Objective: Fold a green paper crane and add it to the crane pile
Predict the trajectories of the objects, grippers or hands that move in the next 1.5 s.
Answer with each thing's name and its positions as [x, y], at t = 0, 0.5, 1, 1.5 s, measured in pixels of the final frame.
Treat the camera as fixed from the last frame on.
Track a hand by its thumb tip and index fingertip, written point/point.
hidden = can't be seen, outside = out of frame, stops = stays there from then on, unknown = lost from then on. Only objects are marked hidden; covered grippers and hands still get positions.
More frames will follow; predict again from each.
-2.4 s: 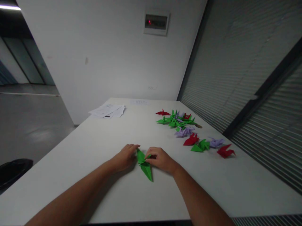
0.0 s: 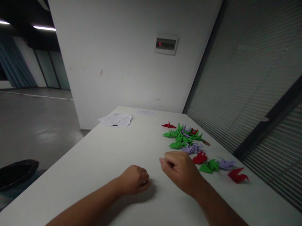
left hand: [149, 184]/[143, 187] [134, 162]/[136, 156] [130, 158]/[128, 149] [131, 157]/[127, 149]
right hand: [163, 162]/[172, 173] [157, 163]/[155, 155] [157, 156]/[159, 149] [156, 156]/[159, 149]

